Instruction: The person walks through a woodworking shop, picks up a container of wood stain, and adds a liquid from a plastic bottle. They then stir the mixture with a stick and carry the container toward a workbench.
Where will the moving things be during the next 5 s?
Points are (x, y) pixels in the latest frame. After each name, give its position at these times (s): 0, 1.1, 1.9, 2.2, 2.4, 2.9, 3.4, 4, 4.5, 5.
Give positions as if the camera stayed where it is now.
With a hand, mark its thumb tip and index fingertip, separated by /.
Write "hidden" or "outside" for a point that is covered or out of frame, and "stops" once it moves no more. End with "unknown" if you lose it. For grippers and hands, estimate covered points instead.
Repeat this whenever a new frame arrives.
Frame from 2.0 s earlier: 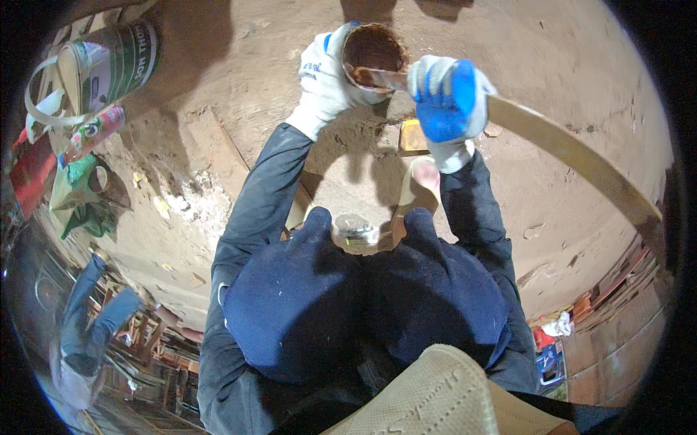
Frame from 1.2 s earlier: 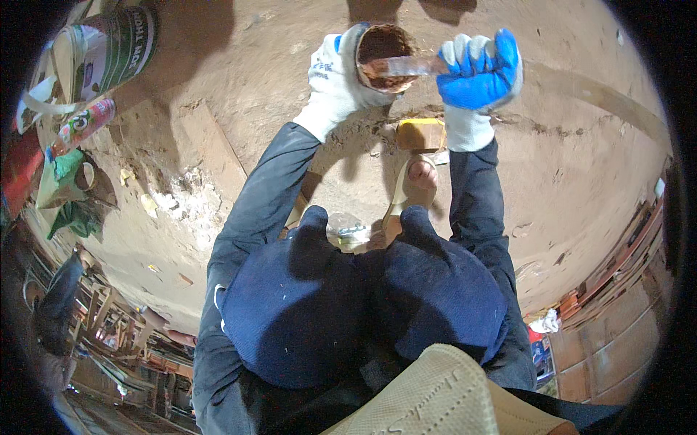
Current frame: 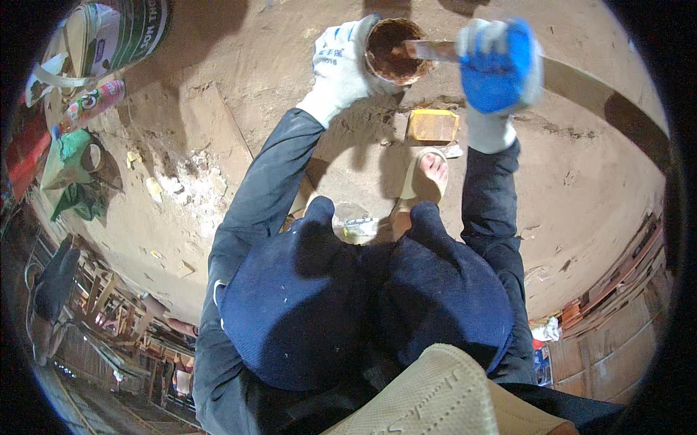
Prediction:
round container of brown wood stain: (396, 52) (392, 51) (397, 42) (400, 46) (411, 49) (420, 46) (420, 50) (427, 63) (422, 62) (421, 61)
long flat wooden stirring stick: (566, 79) (556, 91) (566, 127) (562, 132) (580, 133) (536, 176) (539, 179) (551, 182) (536, 200) (570, 163)
left hand: (395, 80)/(375, 21) (388, 80)/(373, 24) (405, 78)/(387, 26) (405, 81)/(384, 29) (411, 84)/(391, 20) (419, 82)/(412, 20) (418, 83)/(417, 25) (417, 85)/(425, 26) (421, 78)/(417, 26) (424, 82)/(415, 25)
right hand: (530, 42)/(509, 61) (495, 37)/(477, 69) (515, 59)/(493, 80) (528, 78)/(501, 98) (568, 87)/(534, 97) (476, 142)/(481, 111) (478, 135)/(476, 119) (483, 119)/(481, 109) (486, 165)/(486, 150) (563, 160)/(548, 141)

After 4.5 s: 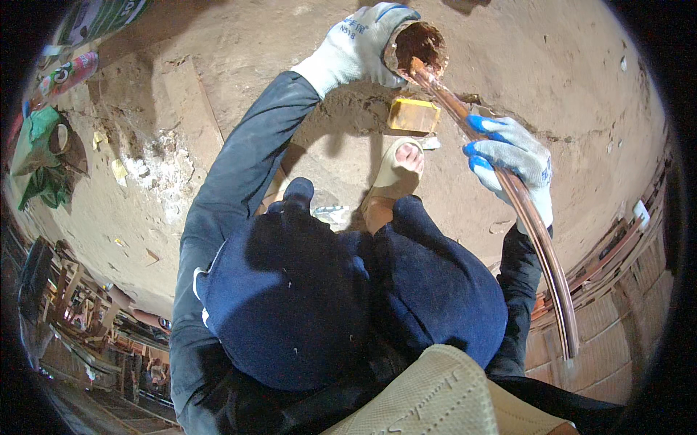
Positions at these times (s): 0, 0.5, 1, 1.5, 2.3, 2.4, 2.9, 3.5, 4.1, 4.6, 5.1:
round container of brown wood stain: (416, 52) (415, 51) (417, 53) (416, 55) (420, 54) (422, 56) (423, 61) (278, 65) (244, 94) (118, 149) hidden
long flat wooden stirring stick: (521, 199) (553, 165) (543, 141) (562, 162) (510, 208) (507, 212) (497, 245) (509, 178) (443, 157) (428, 143) hidden
left hand: (411, 68)/(417, 16) (414, 72)/(415, 14) (410, 74)/(414, 14) (407, 74)/(412, 12) (408, 71)/(416, 11) (408, 73)/(420, 15) (403, 75)/(429, 21) (308, 93)/(272, 36) (272, 119)/(228, 67) (169, 195)/(115, 140) unknown
right hand: (471, 161)/(474, 145) (552, 163)/(537, 143) (553, 133)/(536, 110) (580, 156)/(565, 139) (485, 209)/(497, 186) (485, 212)/(495, 193) (496, 232)/(498, 224) (515, 143)/(508, 142) (450, 172)/(434, 162) (551, 198)/(541, 176) unknown

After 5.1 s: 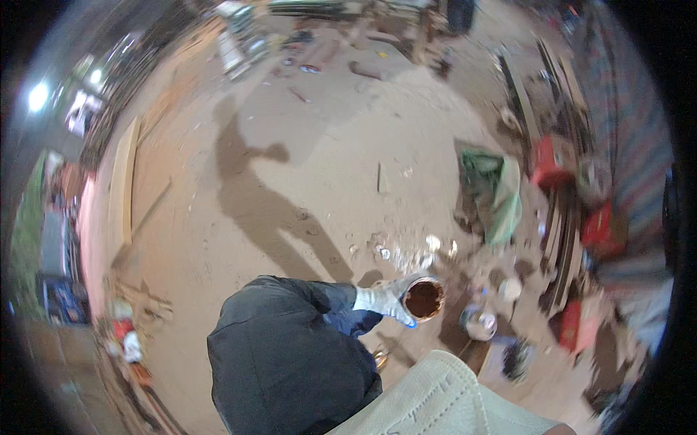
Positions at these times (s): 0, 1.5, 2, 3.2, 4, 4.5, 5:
round container of brown wood stain: (421, 298) (300, 77) (289, 39) outside outside stops
left hand: (411, 324)/(433, 281) (314, 73)/(296, 76) (297, 37)/(287, 42) outside outside outside outside
right hand: (424, 372)/(427, 368) (361, 62)/(364, 68) (354, 28)/(359, 32) outside outside outside outside

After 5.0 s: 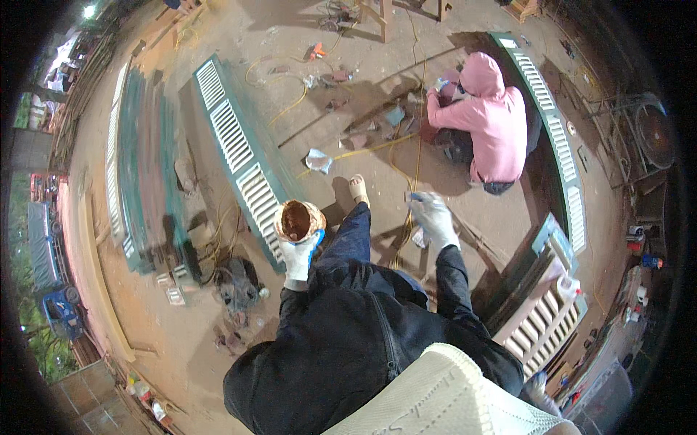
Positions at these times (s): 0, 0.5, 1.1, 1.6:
round container of brown wood stain: (298, 222) (317, 80) outside outside
left hand: (313, 230)/(289, 211) (334, 95)/(303, 73) outside outside
right hand: (411, 205)/(414, 197) (330, 65)/(325, 70) outside outside

